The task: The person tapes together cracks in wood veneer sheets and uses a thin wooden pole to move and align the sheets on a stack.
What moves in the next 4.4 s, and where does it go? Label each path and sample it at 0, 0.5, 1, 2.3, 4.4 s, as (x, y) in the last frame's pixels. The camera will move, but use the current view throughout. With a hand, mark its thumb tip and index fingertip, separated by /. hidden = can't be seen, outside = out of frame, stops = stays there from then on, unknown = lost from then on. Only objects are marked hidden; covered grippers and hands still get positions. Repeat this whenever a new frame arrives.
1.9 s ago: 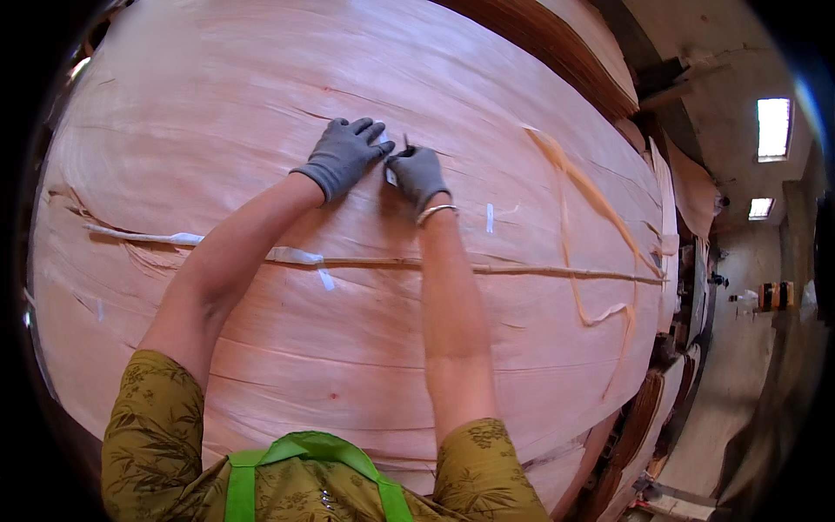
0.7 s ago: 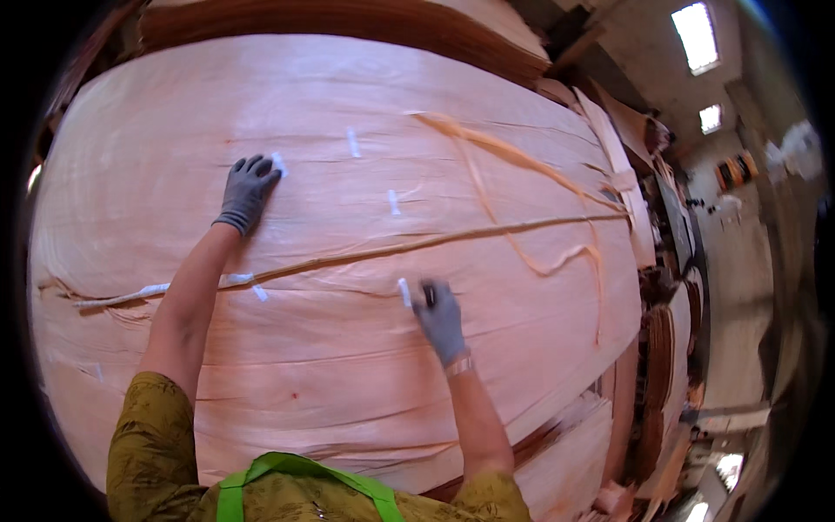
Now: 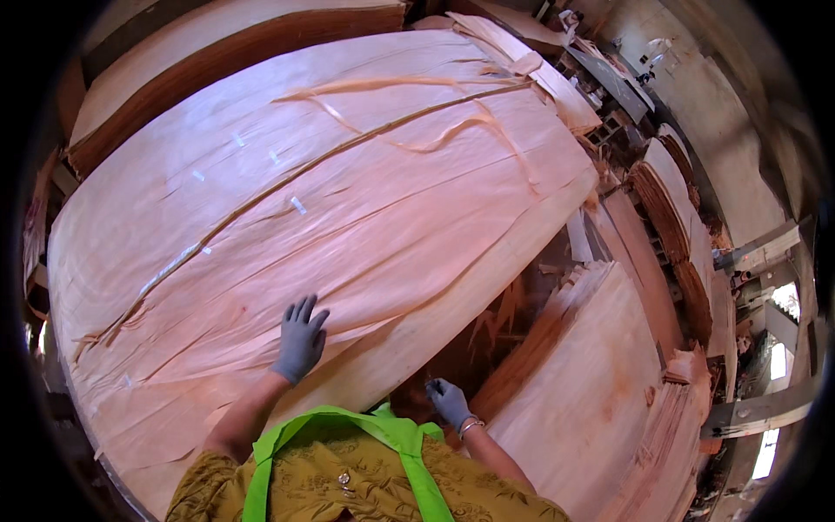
thin bamboo pole: (267, 193) (267, 193) (267, 193) (267, 193) (500, 91)
small dark knife: (432, 384) (526, 377) (586, 356) hidden (518, 95)
left hand: (320, 333)/(326, 313) (454, 316)/(456, 298) (450, 262)/(443, 240) (570, 177)/(563, 165) (567, 186)/(572, 198)
right hand: (428, 386)/(430, 386) (526, 379)/(527, 377) (583, 354)/(580, 356) (625, 237)/(624, 238) (521, 98)/(517, 96)

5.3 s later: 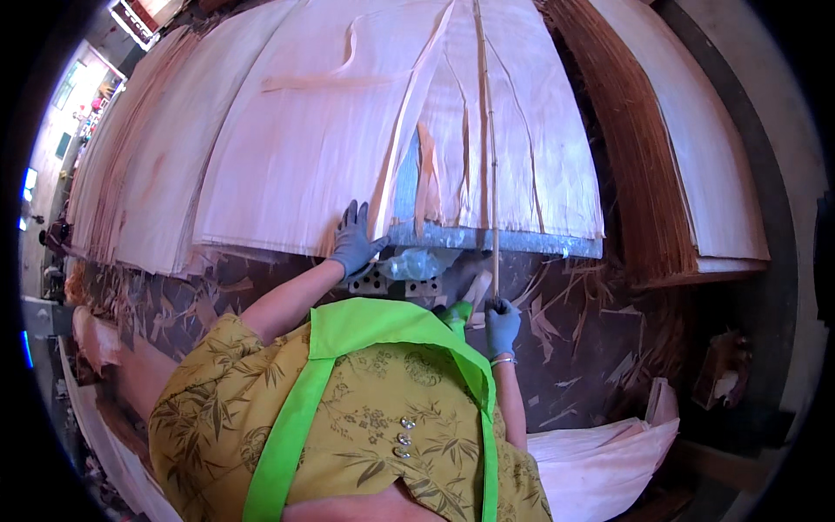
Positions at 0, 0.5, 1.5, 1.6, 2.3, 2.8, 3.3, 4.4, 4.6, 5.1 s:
thin bamboo pole: (489, 111) (484, 85) (504, 93) (505, 69) (402, 22) (359, 48) (338, 88) (307, 96) (318, 91) hidden
small dark knife: (497, 305) (498, 303) hidden hidden hidden (411, 209) (373, 213) hidden hidden (272, 192)
taped veneer sheet: (352, 104) (345, 96) (309, 79) (308, 69) (337, 97) (319, 105) (319, 105) (329, 114) (325, 113) (306, 99)
long curled veneer strip: (415, 72) (415, 72) hidden hidden (377, 56) (301, 86) (301, 86) (301, 86) (301, 86) hidden
left hand: (380, 238)/(363, 204) (352, 203)/(339, 202) (255, 103)/(255, 97) (266, 96)/(268, 85) (430, 207)/(434, 201) (381, 213)/(396, 218) (342, 206)/(366, 219) (296, 243)/(295, 230) (305, 248)/(304, 236) (342, 259)/(341, 260)
right hand: (491, 301)/(494, 304) (486, 300)/(488, 306) (501, 312)/(503, 316) (505, 315)/(508, 323) (464, 251)/(465, 256) (406, 203)/(412, 212) (367, 210)/(367, 214) (440, 236)/(445, 241) (416, 190)/(415, 198) (271, 199)/(280, 197)

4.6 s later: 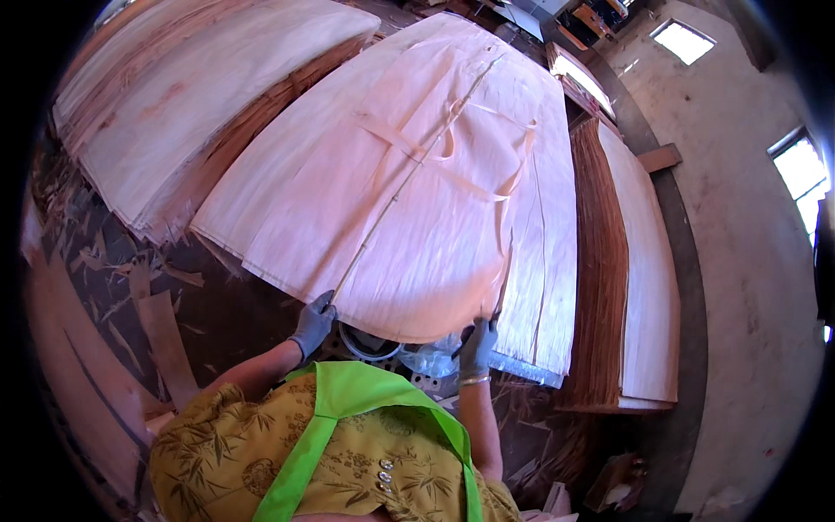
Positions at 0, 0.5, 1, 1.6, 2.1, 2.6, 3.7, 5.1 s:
thin bamboo pole: (417, 167) hidden hidden hidden (427, 375) hidden hidden (487, 386)
small dark knife: hidden (329, 239) (334, 277) (475, 311) hidden hidden hidden hidden
taped veneer sheet: (431, 202) (410, 170) (393, 162) (401, 189) (401, 199) (420, 187) (417, 200) (472, 255)
left hand: (332, 309)/(332, 294) (362, 332)/(361, 333) (378, 343)/(380, 339) (393, 372)/(395, 367) (395, 376)/(394, 381) (334, 306)/(322, 282) (369, 322)/(368, 310) (479, 460)/(485, 454)
right hand: (480, 313)/(478, 320) (328, 248)/(331, 247) (331, 285)/(339, 288) (492, 290)/(483, 288) (453, 295)/(449, 291) (468, 302)/(465, 312) (418, 351)/(427, 356) (480, 513)/(487, 508)

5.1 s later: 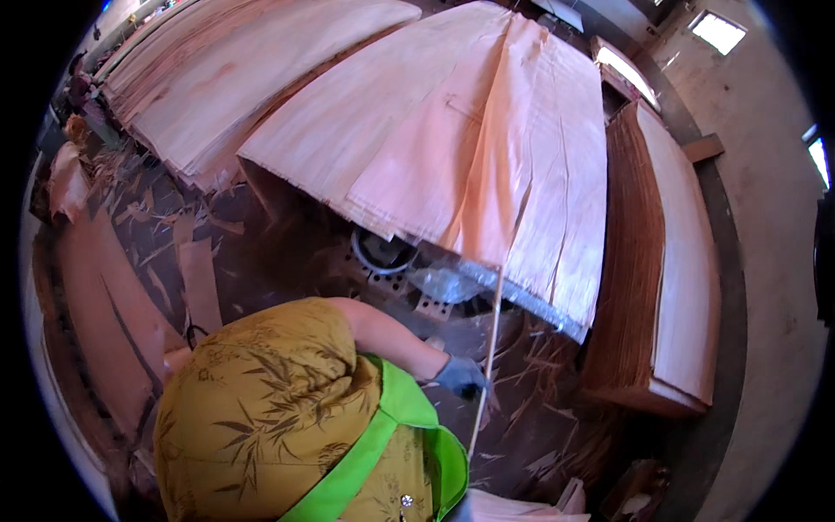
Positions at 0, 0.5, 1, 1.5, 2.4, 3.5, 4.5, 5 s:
thin bamboo pole: (496, 313) (478, 465) outside (382, 455) (385, 385) (279, 398) (329, 420) (400, 342)
small dark knife: hidden outside (447, 504) outside (318, 499) hidden hidden hidden
taped veneer sheet: (463, 144) (463, 144) (463, 144) (430, 161) (448, 154) (252, 116) stops
left hand: (477, 399)/(485, 394) (505, 261)/(509, 269) (473, 339)/(482, 348) (435, 263)/(438, 268) (488, 202)/(484, 204) (382, 276)/(378, 267) (413, 230)/(417, 240) (495, 239)/(491, 247)
right hand: (468, 470)/(478, 465) outside (447, 484)/(457, 479) (351, 517)/outside (322, 501)/(321, 506) outside (210, 517)/(209, 519) outside

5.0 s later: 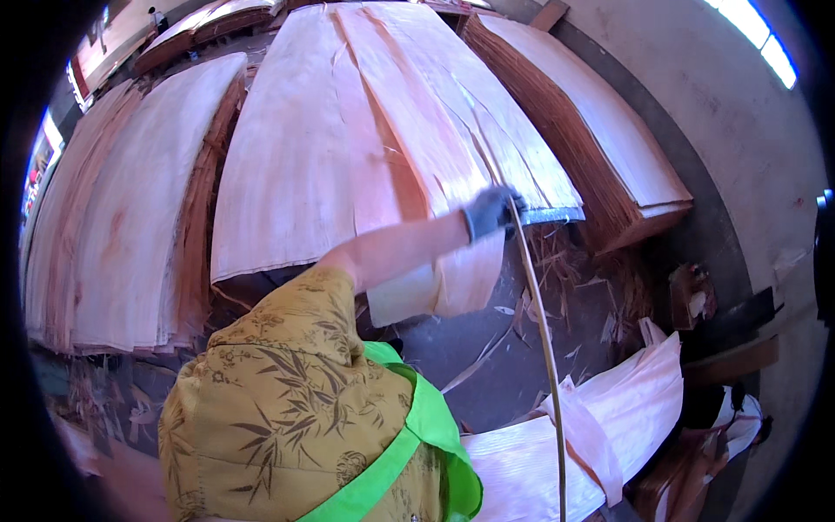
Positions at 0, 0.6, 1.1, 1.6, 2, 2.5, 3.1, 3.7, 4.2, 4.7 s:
thin bamboo pole: (538, 300) (513, 176) (520, 176) (522, 161) (509, 140) (509, 124) (503, 130) (494, 123) (482, 115) (478, 124)
small dark knife: hidden hidden hidden hidden hidden hidden hidden (538, 211) (525, 220) (512, 228)
taped veneer sheet: (398, 144) (398, 144) (395, 164) (366, 157) (354, 160) (361, 123) (324, 164) (353, 146) stops
left hand: (515, 190)/(517, 197) (490, 122)/(495, 126) (459, 186)/(468, 186) (394, 179)/(402, 178) (362, 193)/(366, 192) (391, 174)/(365, 166) (301, 196)/(290, 197) (419, 209)/(403, 208) (426, 213)/(405, 216) (489, 205)/(486, 209)
right hand: outside (556, 431)/(561, 434) (559, 307)/(571, 315) (559, 261)/(564, 267) (558, 266)/(563, 269) (556, 232)/(559, 238) (551, 243)/(552, 249) (531, 210)/(529, 213) (524, 260)/(523, 263) (512, 231)/(509, 229)

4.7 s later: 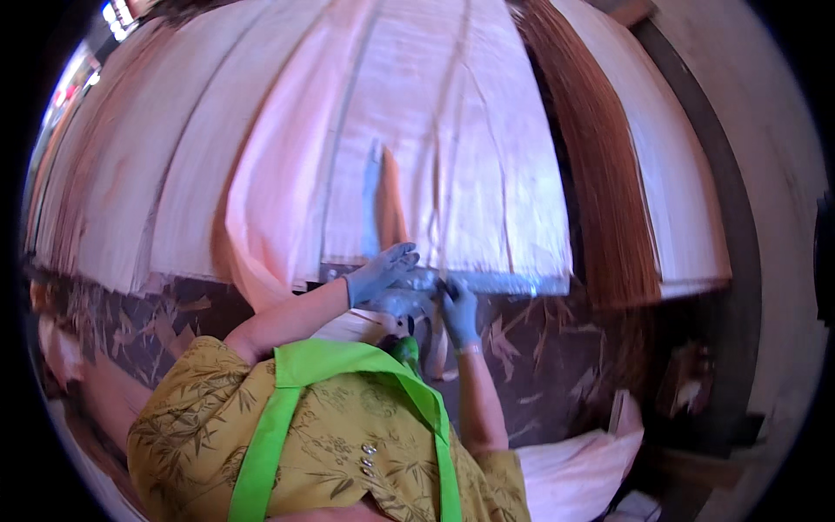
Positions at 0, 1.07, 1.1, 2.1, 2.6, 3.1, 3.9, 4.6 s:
thin bamboo pole: (446, 130) (436, 93) (441, 82) (431, 322) (446, 321) (391, 278) (255, 258) (185, 247)
small dark knife: (447, 287) (450, 140) (432, 140) (457, 244) (435, 256) (403, 272) (424, 209) hidden
veneer sheet with torn notch: (444, 130) (425, 95) (425, 93) (388, 118) (413, 118) (421, 81) (271, 55) (264, 74)
narrow veneer offcut: hidden hidden hidden hidden hidden hidden (337, 128) (393, 93)
left hand: (411, 258)/(411, 258) (418, 302)/(414, 303) (419, 300)/(417, 304) (438, 302)/(431, 303) (459, 191)/(437, 179) (399, 122)/(404, 114) (199, 84)/(212, 78) (204, 142)/(205, 134)
right hand: (445, 293)/(443, 288) (443, 170)/(441, 163) (421, 169)/(421, 165) (453, 230)/(450, 236) (444, 254)/(448, 267) (406, 255)/(404, 252) (413, 212)/(446, 199) (451, 164)/(464, 163)

